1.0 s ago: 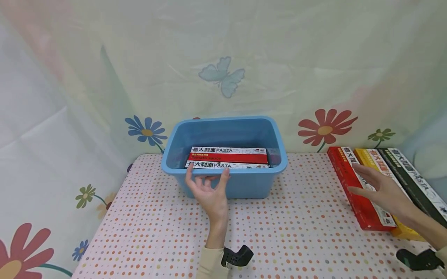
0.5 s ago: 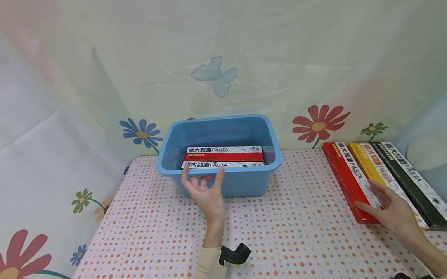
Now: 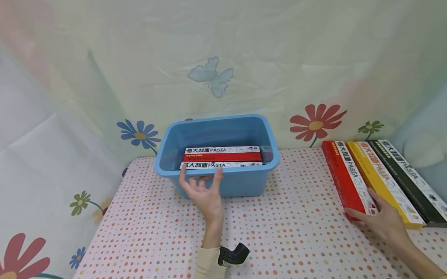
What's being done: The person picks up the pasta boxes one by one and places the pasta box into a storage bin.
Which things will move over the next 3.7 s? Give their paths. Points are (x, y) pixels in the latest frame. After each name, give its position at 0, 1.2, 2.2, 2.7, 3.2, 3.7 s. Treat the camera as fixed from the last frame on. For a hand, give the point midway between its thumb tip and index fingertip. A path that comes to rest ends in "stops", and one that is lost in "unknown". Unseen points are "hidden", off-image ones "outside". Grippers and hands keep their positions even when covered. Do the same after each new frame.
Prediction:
red pasta box: (349, 178) (337, 174) (231, 145) (219, 156) stops
right hand: (372, 197) (367, 194) (269, 147) (250, 152) stops

